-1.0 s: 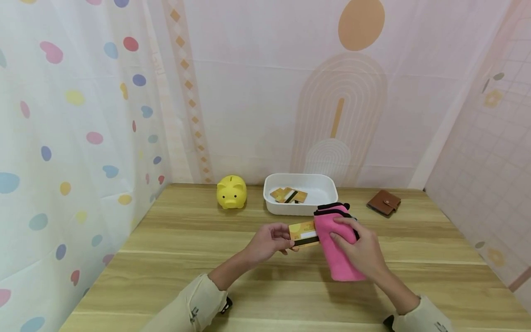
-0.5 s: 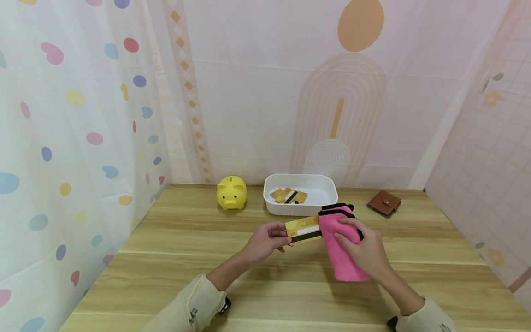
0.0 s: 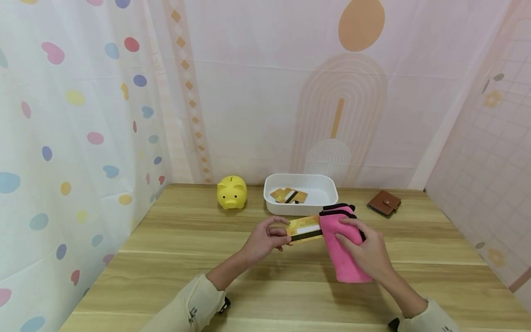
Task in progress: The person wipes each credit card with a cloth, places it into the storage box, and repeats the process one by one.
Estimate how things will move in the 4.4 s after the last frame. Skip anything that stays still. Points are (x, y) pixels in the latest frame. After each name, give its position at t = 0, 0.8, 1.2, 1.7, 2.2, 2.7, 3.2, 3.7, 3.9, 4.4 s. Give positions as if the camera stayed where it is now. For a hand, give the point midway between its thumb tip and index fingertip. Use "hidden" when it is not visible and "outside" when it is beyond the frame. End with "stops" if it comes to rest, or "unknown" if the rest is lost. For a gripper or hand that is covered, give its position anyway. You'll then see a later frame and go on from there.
gold credit card: (304, 230) (301, 239) (297, 245) (299, 230) (299, 231) (295, 233) (297, 233) (300, 232) (301, 229) (297, 218)
pink cloth with black trim: (344, 243) (343, 245) (343, 247) (338, 248) (330, 247) (319, 244) (317, 244) (328, 241) (332, 240) (339, 240)
right hand: (324, 228) (323, 229) (322, 230) (318, 232) (310, 231) (299, 229) (297, 229) (309, 226) (313, 224) (319, 224)

